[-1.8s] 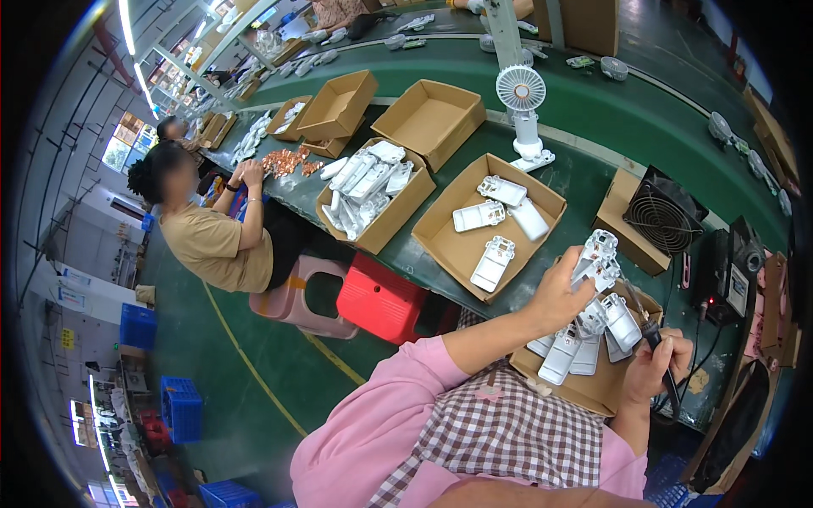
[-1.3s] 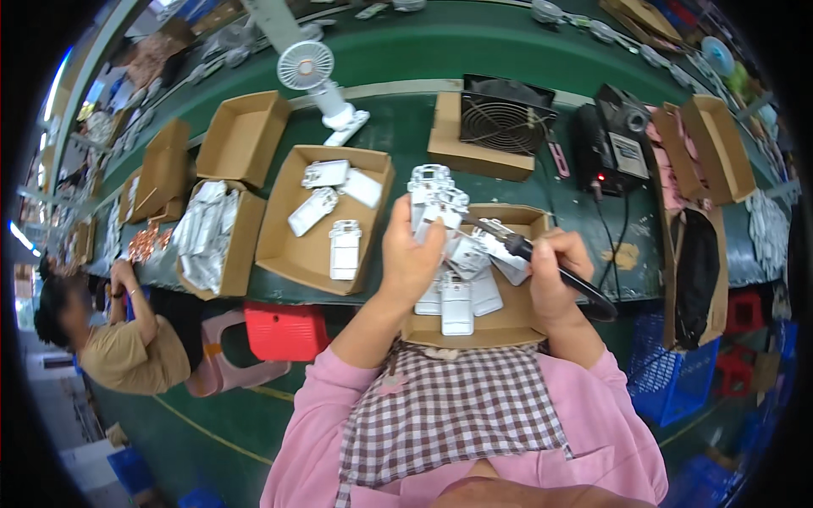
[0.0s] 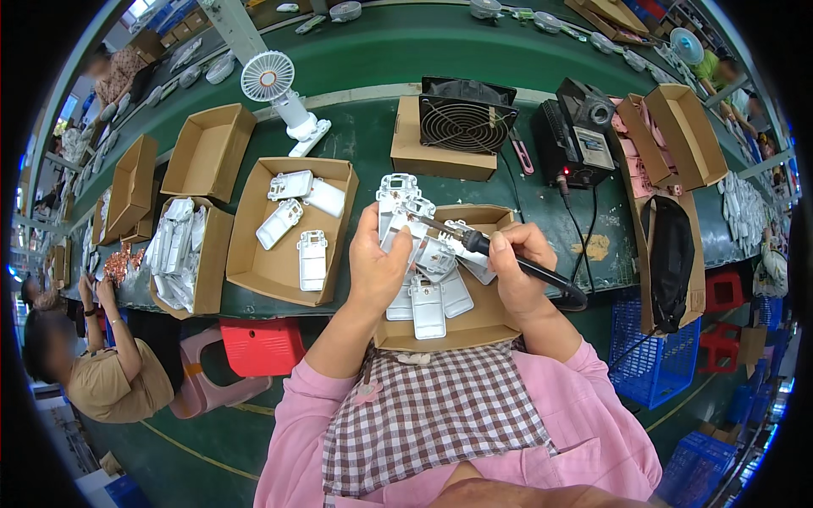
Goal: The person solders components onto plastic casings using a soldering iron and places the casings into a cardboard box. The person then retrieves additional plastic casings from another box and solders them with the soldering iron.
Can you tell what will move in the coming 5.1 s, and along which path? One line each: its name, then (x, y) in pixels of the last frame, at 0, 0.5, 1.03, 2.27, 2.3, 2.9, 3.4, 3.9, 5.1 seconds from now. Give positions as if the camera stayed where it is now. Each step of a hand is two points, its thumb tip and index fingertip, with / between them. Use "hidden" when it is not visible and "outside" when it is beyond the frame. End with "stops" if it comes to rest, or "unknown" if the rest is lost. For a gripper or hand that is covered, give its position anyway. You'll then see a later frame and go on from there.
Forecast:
black soldering iron: (483, 245) (482, 244) (495, 244) (498, 244) (500, 245) (489, 250) (482, 251) hidden (490, 246)
stack of white plastic casings: (403, 207) (403, 207) (404, 214) hidden hidden (406, 226) stops
left hand: (406, 230)/(400, 207) (407, 232)/(401, 210) (416, 224)/(414, 210) (354, 135)/(355, 127) (355, 137)/(355, 128) (408, 221)/(409, 216) (411, 222)/(412, 217) stops

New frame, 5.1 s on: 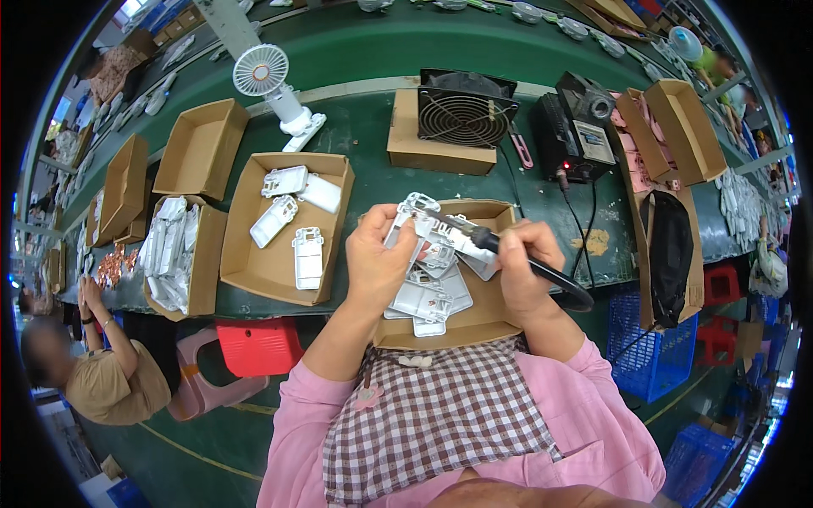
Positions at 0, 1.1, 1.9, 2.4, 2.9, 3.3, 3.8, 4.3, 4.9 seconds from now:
stack of white plastic casings: (410, 222) (420, 261) stops
stack of white plastic casings: (273, 221) hidden (295, 185) (302, 179) (286, 203) (288, 213) (311, 248) (316, 243) (302, 226)
left hand: (412, 221)/(414, 215) (305, 253)/(290, 248) (298, 191)/(297, 190) (301, 182)/(296, 179) (271, 209)/(264, 194) (275, 225)/(270, 215) (314, 253)/(305, 230) (323, 248)/(294, 226) (302, 236)/(280, 212)

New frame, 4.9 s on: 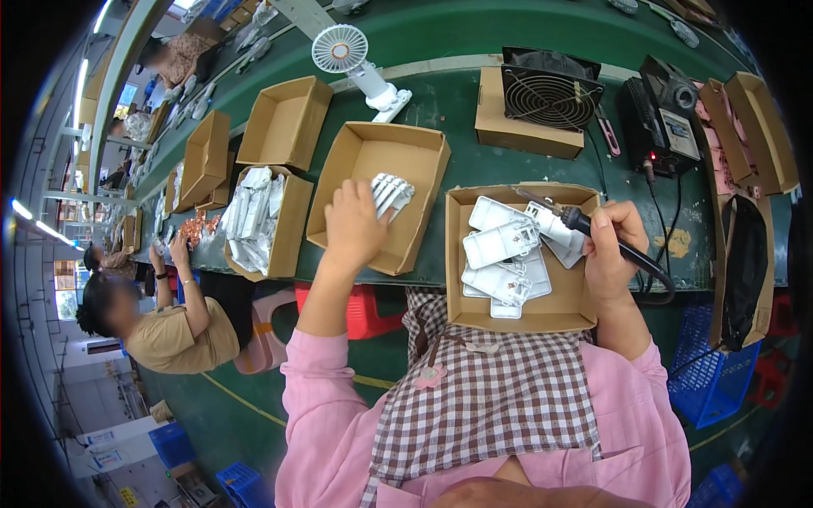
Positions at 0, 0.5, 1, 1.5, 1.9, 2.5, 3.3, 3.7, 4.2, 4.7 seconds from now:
black soldering iron: (583, 224) (584, 223) (598, 238) (576, 227) (573, 225) (574, 224) (590, 230) (589, 234) (570, 232) (568, 231)
stack of white plastic casings: (387, 198) (386, 193) (480, 189) (487, 190) (487, 189) (491, 192) (493, 191) (485, 184) stops
left hand: (387, 207)/(366, 184) (388, 204)/(372, 185) (499, 202)/(482, 173) (503, 202)/(490, 180) (504, 203)/(491, 182) (507, 207)/(494, 186) (512, 214)/(494, 174) (502, 205)/(487, 176) (486, 195)/(474, 172) unknown
right hand: (596, 214)/(598, 224) (598, 212)/(600, 223) (614, 234)/(614, 234) (585, 224)/(589, 228) (581, 223)/(586, 227) (583, 222)/(588, 226) (601, 228)/(605, 231) (602, 238)/(606, 235) (576, 229)/(585, 234) (574, 228)/(582, 233)

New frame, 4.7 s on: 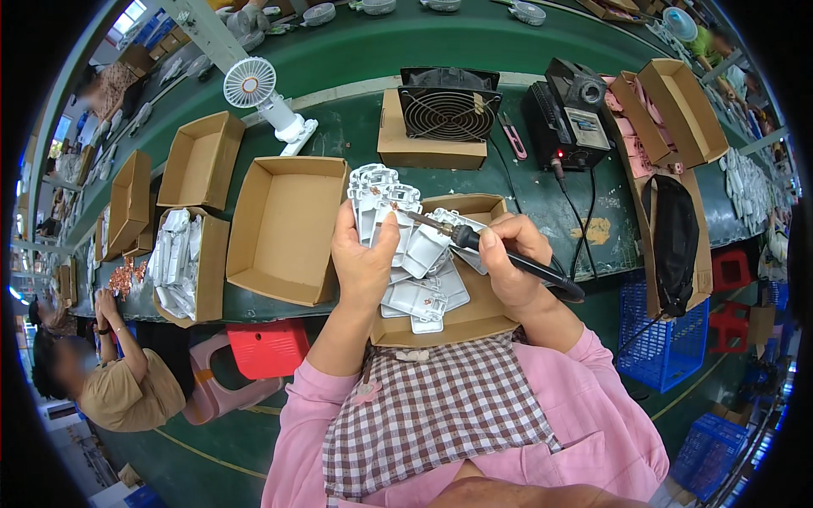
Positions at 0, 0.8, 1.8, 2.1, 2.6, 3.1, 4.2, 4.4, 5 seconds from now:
stack of white plastic casings: (382, 204) (387, 204) (391, 210) (391, 210) (395, 211) stops

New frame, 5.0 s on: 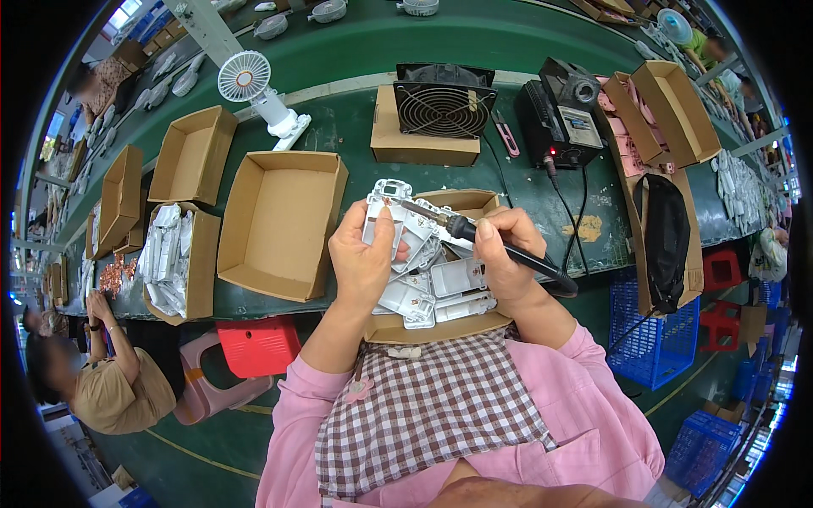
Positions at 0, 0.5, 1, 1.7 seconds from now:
black soldering iron: (470, 232) (468, 232) (502, 220) (633, 160)
stack of white plastic casings: (386, 212) (392, 215) (382, 231) hidden
shallow cardboard box: (436, 267) (436, 267) (431, 261) (389, 227)
left hand: (389, 211)/(396, 205) (393, 216)/(399, 210) (377, 239)/(361, 218) (274, 268)/(281, 258)
right hand: (477, 229)/(483, 231) (475, 229)/(482, 232) (518, 214)/(518, 222) (637, 142)/(631, 152)

